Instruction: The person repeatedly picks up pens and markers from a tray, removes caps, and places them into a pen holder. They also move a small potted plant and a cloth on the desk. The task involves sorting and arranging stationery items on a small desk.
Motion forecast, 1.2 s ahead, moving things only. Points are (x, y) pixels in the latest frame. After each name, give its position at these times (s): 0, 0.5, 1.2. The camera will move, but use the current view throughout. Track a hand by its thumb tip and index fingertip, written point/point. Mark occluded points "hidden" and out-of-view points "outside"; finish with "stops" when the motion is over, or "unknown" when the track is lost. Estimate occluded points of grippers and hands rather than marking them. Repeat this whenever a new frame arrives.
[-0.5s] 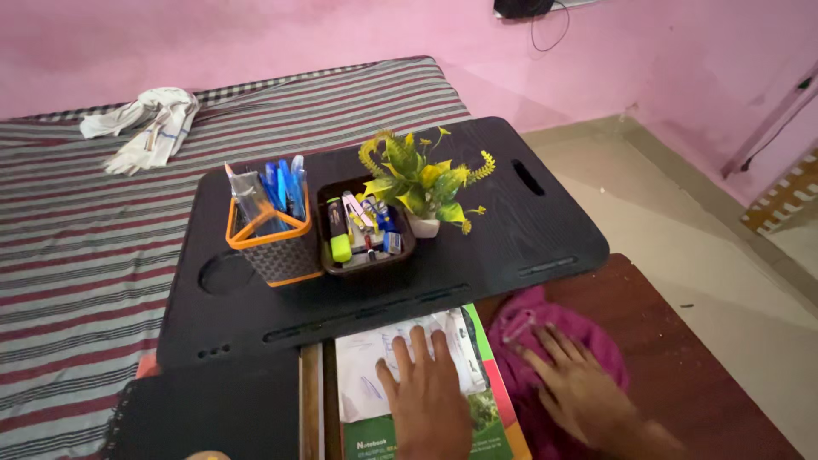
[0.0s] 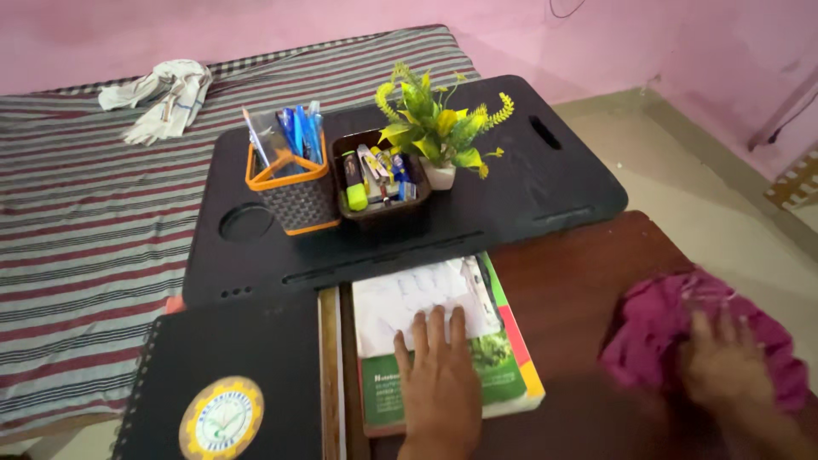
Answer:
magenta cleaning cloth: (700, 339) outside outside
left hand: (458, 366)/(452, 305) outside outside
right hand: (675, 345)/(684, 301) outside outside

